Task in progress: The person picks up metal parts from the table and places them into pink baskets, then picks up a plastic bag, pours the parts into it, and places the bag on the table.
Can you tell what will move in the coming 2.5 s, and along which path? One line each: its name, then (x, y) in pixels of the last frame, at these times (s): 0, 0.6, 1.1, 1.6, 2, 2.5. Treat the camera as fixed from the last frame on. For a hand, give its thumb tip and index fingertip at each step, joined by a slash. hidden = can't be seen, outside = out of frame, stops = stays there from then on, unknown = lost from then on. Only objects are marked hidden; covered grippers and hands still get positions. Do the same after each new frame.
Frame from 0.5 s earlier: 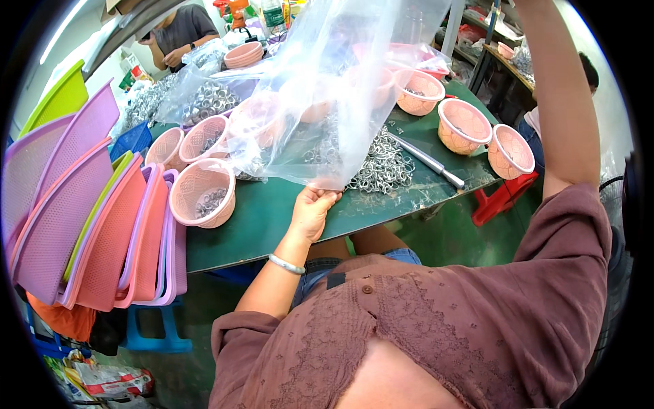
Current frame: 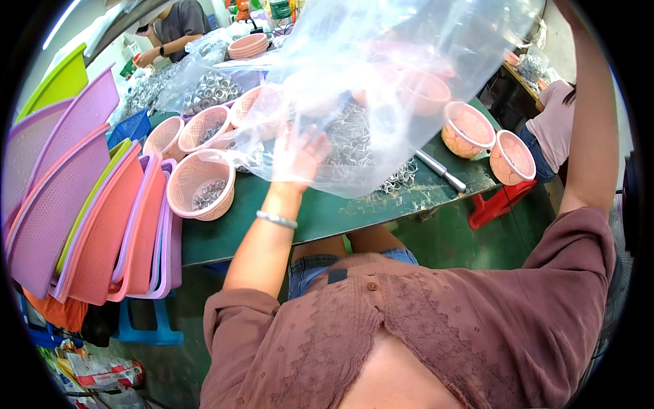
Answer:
large clear plastic bag: (378, 87) (381, 72) (390, 48) (368, 56) (468, 102) (304, 22)
left hand: (288, 124)/(303, 120) (316, 112)/(321, 104) (274, 89)/(284, 81) (245, 81)/(256, 79) (358, 88)/(363, 85) (202, 20)/(215, 18)

